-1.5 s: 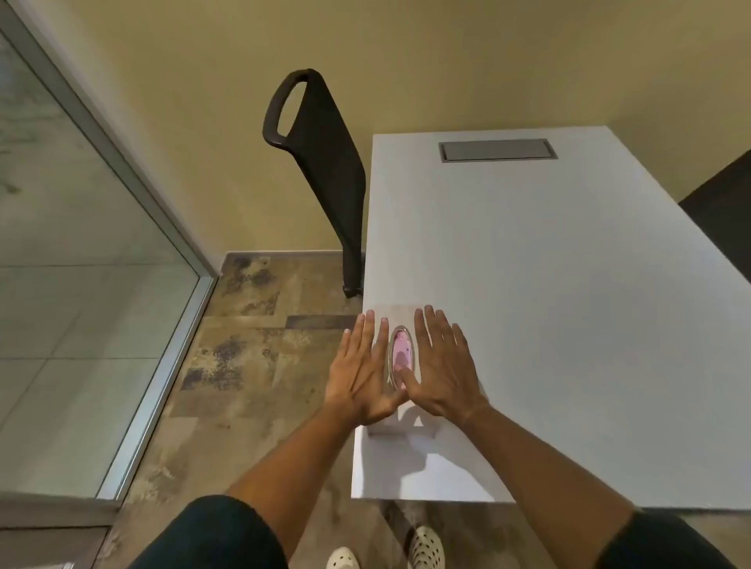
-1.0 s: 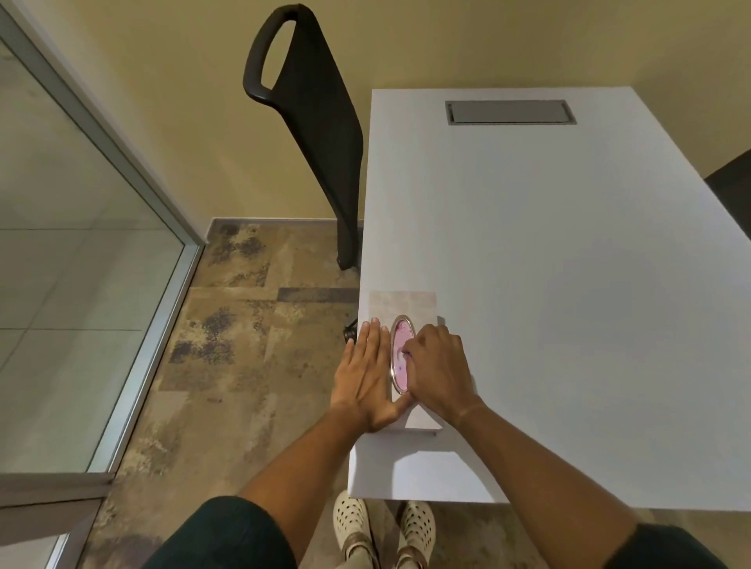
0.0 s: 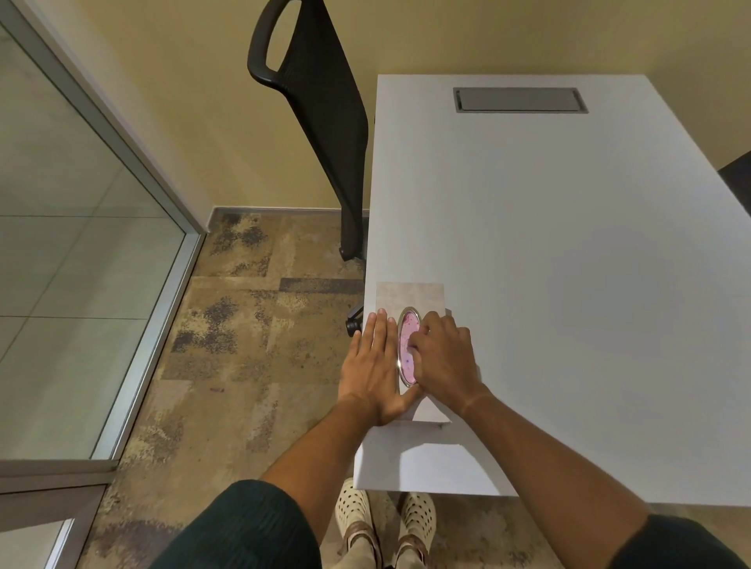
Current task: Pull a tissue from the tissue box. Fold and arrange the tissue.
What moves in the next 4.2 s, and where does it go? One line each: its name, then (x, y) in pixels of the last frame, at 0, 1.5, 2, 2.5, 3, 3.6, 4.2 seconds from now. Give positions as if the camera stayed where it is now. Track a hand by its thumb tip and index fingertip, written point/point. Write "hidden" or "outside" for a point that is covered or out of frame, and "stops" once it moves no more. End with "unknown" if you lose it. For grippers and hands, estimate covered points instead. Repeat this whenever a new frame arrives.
white tissue: hidden (427, 293) (418, 281) (416, 275) (415, 278) (409, 273) (423, 257)
left hand: (430, 377)/(390, 316) (412, 308)/(389, 276) (411, 264)/(413, 272) (404, 260)/(401, 267) (410, 267)/(403, 275) (409, 260)/(412, 266) (375, 250)/(375, 261)
right hand: (404, 352)/(409, 330) (448, 284)/(441, 293) (437, 269)/(429, 287) (436, 267)/(430, 269) (432, 259)/(434, 259) (413, 265)/(408, 264) (465, 253)/(454, 259)

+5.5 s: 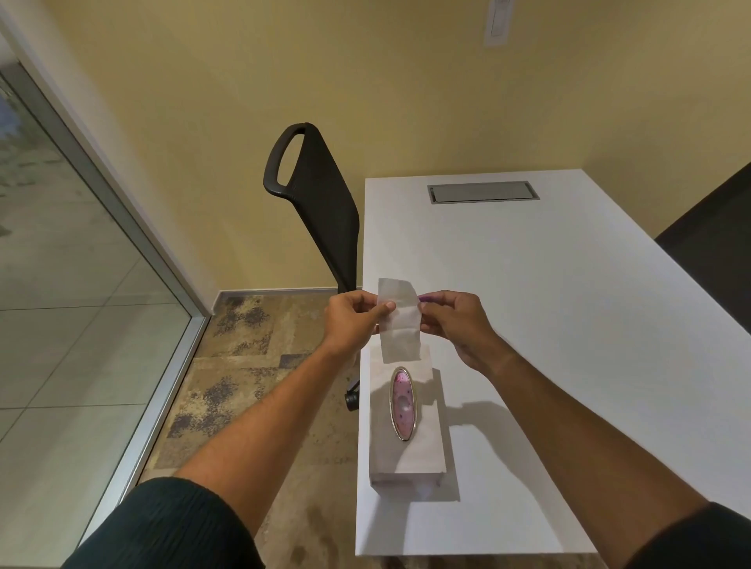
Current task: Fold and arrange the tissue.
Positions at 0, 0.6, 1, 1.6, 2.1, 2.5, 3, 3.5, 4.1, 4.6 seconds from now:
white tissue: (399, 319) (399, 318) (403, 319) (399, 323) (408, 325) (413, 314) (416, 316) (411, 322) (405, 312) (401, 316)
left hand: (391, 304)/(386, 308) (387, 304)/(374, 310) (380, 305)/(373, 307) (376, 302)/(372, 305) (403, 316)/(401, 316) (377, 313)/(378, 312) (350, 312)/(350, 311) (364, 308)/(369, 304) (390, 305)/(398, 305) (386, 309)/(397, 312)
right hand: (421, 306)/(416, 303) (415, 313)/(415, 306) (436, 306)/(434, 302) (419, 301)/(414, 309) (420, 298)/(412, 296) (445, 300)/(441, 295) (469, 303)/(469, 296) (456, 299)/(448, 303) (402, 309)/(401, 299) (397, 317)/(395, 302)

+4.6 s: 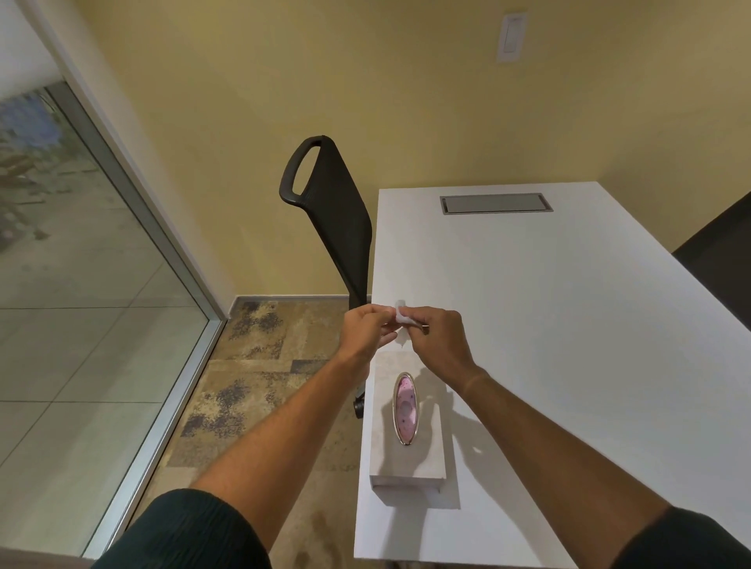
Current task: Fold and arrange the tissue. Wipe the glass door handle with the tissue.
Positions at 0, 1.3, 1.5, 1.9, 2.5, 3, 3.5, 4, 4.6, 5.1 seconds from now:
white tissue: (404, 320) (285, 315) (210, 339) outside outside outside outside outside outside outside
left hand: (389, 314)/(400, 317) (249, 366)/(212, 331) (157, 406)/(114, 368) outside outside outside outside unknown
right hand: (400, 321)/(399, 307) (302, 349)/(278, 315) (236, 361)/(197, 337) outside outside outside outside outside outside outside

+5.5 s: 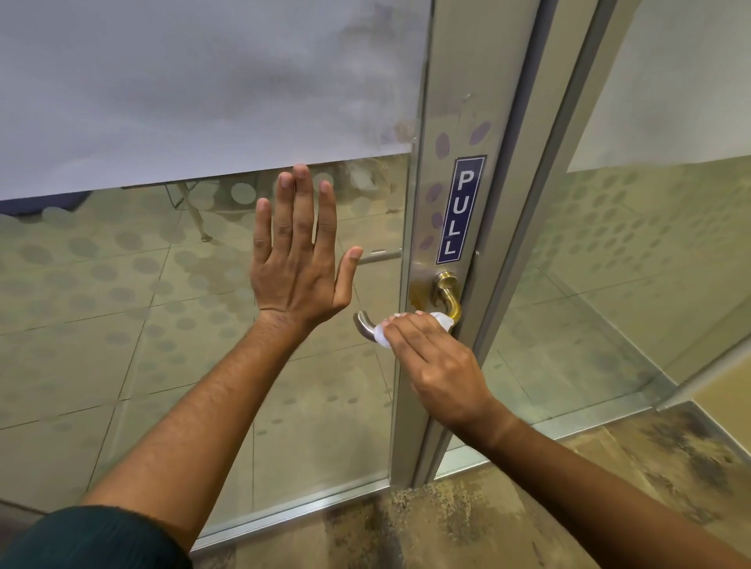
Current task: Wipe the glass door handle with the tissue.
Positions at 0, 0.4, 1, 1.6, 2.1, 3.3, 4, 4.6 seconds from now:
white tissue: (405, 325) (434, 314) (452, 299) (399, 349) (365, 338) (447, 279) (440, 284) (438, 288)
left hand: (350, 236)/(312, 175) (350, 236)/(312, 175) (351, 236)/(314, 175) (350, 236)/(315, 176) (350, 236)/(312, 177) (364, 245)/(338, 186) stops
right hand: (411, 337)/(395, 317) (463, 338)/(438, 306) (452, 303)/(447, 284) (403, 365)/(395, 321) (364, 354)/(356, 315) (465, 292)/(458, 270) (448, 299)/(446, 279) (447, 305)/(444, 275)

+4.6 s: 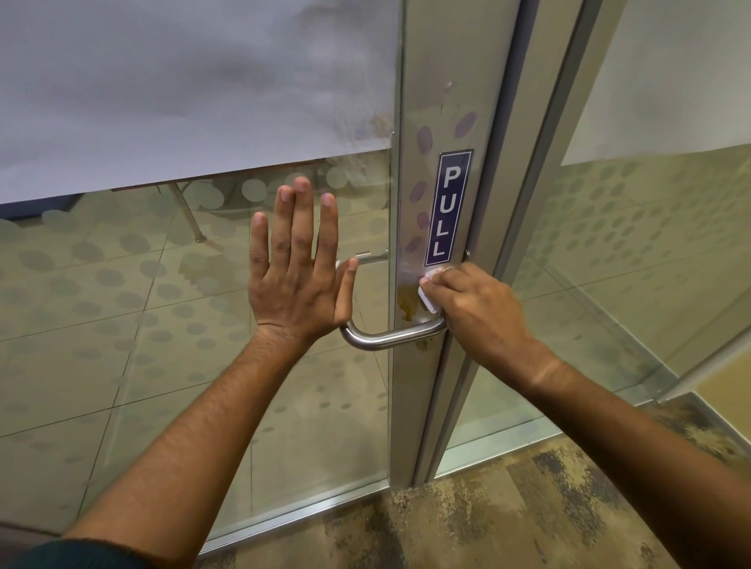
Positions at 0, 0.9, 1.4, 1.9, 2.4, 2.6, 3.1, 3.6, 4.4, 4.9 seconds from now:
white tissue: (428, 291) (434, 290) (435, 290) (444, 322) (433, 351) (448, 348) (452, 292) (449, 310) (430, 323) (443, 293)
right hand: (437, 309)/(434, 277) (440, 297)/(443, 275) (443, 287)/(443, 272) (444, 299)/(449, 282) (440, 321)/(436, 311) (460, 324)/(458, 310) (440, 311)/(456, 288) (435, 347)/(439, 308) (439, 333)/(441, 307) (447, 314)/(449, 285)

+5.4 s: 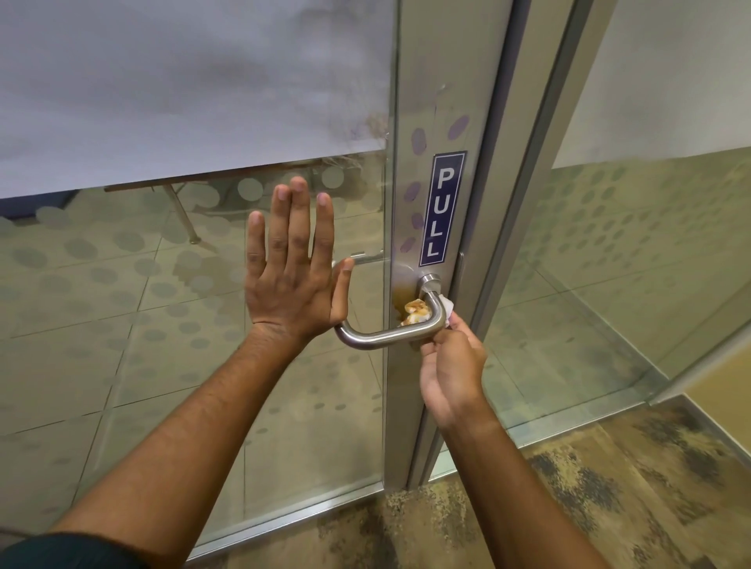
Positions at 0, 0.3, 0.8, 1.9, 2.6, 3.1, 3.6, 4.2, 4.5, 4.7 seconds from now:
white tissue: (422, 311) (417, 307) (434, 295) (433, 308) (417, 354) (395, 304) (394, 299) (417, 355) (401, 324) (399, 321)
right hand: (424, 329)/(430, 301) (420, 323)/(425, 301) (438, 307)/(430, 290) (443, 322)/(442, 296) (412, 378)/(424, 344) (377, 346)/(394, 305) (383, 340)/(391, 298) (432, 365)/(421, 344) (416, 338)/(408, 328) (401, 344)/(399, 338)

